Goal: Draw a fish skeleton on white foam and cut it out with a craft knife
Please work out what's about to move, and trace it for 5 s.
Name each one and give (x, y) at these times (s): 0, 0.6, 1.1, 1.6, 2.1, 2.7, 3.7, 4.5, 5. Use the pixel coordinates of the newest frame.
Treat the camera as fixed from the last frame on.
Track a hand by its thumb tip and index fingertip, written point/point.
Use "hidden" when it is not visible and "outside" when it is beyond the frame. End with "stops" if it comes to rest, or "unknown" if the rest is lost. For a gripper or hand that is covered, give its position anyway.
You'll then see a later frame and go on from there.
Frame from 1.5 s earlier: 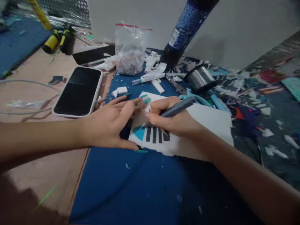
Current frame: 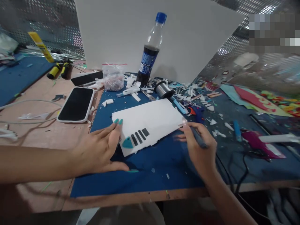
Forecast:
white foam sheet with fish drawing: (149, 124) (143, 139) (129, 131) (130, 134) stops
grey marker pen: hidden (194, 127) (178, 111) (166, 120) (162, 122) (162, 123) (165, 123) (167, 122) (168, 122)
left hand: (129, 166)/(124, 129) (105, 144)/(101, 136) (119, 153)/(127, 119) (123, 158)/(124, 131) (120, 158)/(123, 134) (117, 156)/(122, 134) (119, 154)/(125, 132) (119, 154)/(122, 134) (118, 154)/(126, 131)

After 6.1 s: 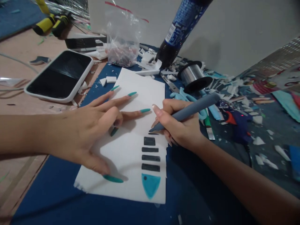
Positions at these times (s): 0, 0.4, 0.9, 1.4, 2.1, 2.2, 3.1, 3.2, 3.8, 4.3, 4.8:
grey marker pen: (185, 113) (185, 114) (184, 113) (181, 107) (179, 105) (178, 105) (182, 110) (184, 110) (189, 111) (191, 111) (192, 115)
left hand: (111, 163)/(122, 129) (112, 165)/(130, 124) (111, 166)/(128, 126) (110, 168)/(124, 129) (111, 167)/(129, 126) (111, 166)/(127, 127) (110, 164)/(128, 126) (110, 164)/(126, 127) (111, 166)/(117, 130) (111, 166)/(115, 130) (113, 165)/(119, 128)
right hand: (152, 111)/(173, 130) (154, 113)/(176, 130) (154, 113)/(178, 125) (152, 108)/(175, 121) (147, 106)/(168, 120) (145, 106)/(166, 120) (151, 109)/(174, 122) (152, 109)/(175, 122) (158, 111)/(183, 121) (159, 113)/(185, 121) (161, 113)/(186, 125)

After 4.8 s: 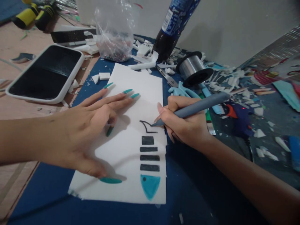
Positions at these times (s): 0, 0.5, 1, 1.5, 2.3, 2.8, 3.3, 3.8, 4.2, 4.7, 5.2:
grey marker pen: (190, 111) (191, 112) (192, 113) (191, 112) (197, 110) (203, 109) (204, 110) (201, 113) (200, 115) (199, 106) (183, 113)
left hand: (109, 166)/(114, 128) (109, 168)/(120, 122) (108, 167)/(119, 123) (110, 165)/(113, 129) (109, 164)/(111, 128) (109, 163)/(115, 127) (110, 166)/(109, 131) (110, 163)/(112, 128) (110, 166)/(109, 130) (110, 163)/(106, 131) (107, 164)/(111, 131)
right hand: (158, 109)/(185, 121) (158, 109)/(185, 122) (159, 110)/(188, 121) (158, 112)/(184, 124) (162, 106)/(188, 120) (169, 105)/(196, 120) (169, 105)/(193, 123) (165, 109)/(193, 124) (164, 113)/(189, 130) (165, 103)/(184, 119) (156, 107)/(170, 123)

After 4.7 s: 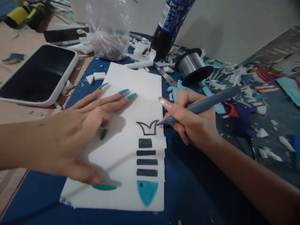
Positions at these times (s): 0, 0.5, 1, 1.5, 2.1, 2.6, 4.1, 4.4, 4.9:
grey marker pen: (199, 107) (181, 115) (180, 113) (183, 112) (182, 115) (186, 116) (195, 118) (201, 117) (200, 121)
left hand: (105, 168)/(101, 135) (102, 168)/(106, 134) (104, 170)/(107, 133) (104, 169)/(106, 133) (104, 165)/(109, 131) (105, 165)/(111, 129) (106, 172)/(101, 136) stops
right hand: (162, 103)/(182, 121) (152, 109)/(167, 125) (152, 108)/(171, 124) (153, 106)/(173, 124) (151, 110)/(172, 127) (154, 112)/(178, 129) (164, 108)/(182, 131) (167, 107)/(184, 133) (166, 108)/(182, 134)

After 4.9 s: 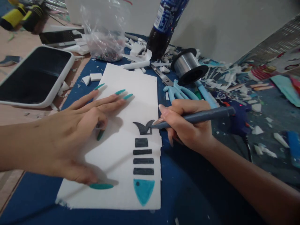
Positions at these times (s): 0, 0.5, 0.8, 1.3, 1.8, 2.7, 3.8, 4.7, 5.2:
grey marker pen: (193, 119) (193, 119) (190, 120) (190, 121) (185, 123) (207, 105) hidden hidden hidden
left hand: (103, 170)/(98, 136) (103, 169)/(110, 130) (103, 170)/(103, 134) (103, 169)/(104, 134) (103, 169)/(101, 135) (98, 166)/(112, 107) (78, 144)/(92, 134) unknown
right hand: (161, 107)/(176, 132) (161, 110)/(181, 135) (159, 114)/(182, 134) (159, 114)/(182, 135) (154, 118)/(170, 139) (183, 87)/(195, 115) unknown

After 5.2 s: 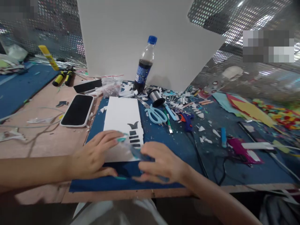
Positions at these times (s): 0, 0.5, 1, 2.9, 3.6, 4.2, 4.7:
green craft knife: (169, 124) (169, 124) (168, 120) (174, 122) (162, 113) (156, 115) (163, 116)
left hand: (118, 173)/(123, 145) (117, 148)/(122, 130) (119, 148)/(122, 127) (118, 146)/(120, 123) (116, 132)/(115, 113) (116, 132)/(114, 111) (116, 132)/(120, 116)
right hand: (141, 175)/(145, 167) (171, 120)/(171, 117) (167, 126)/(174, 130) (174, 127)/(174, 125) (162, 121)/(165, 119) (158, 123)/(158, 119) (161, 124)/(162, 116)

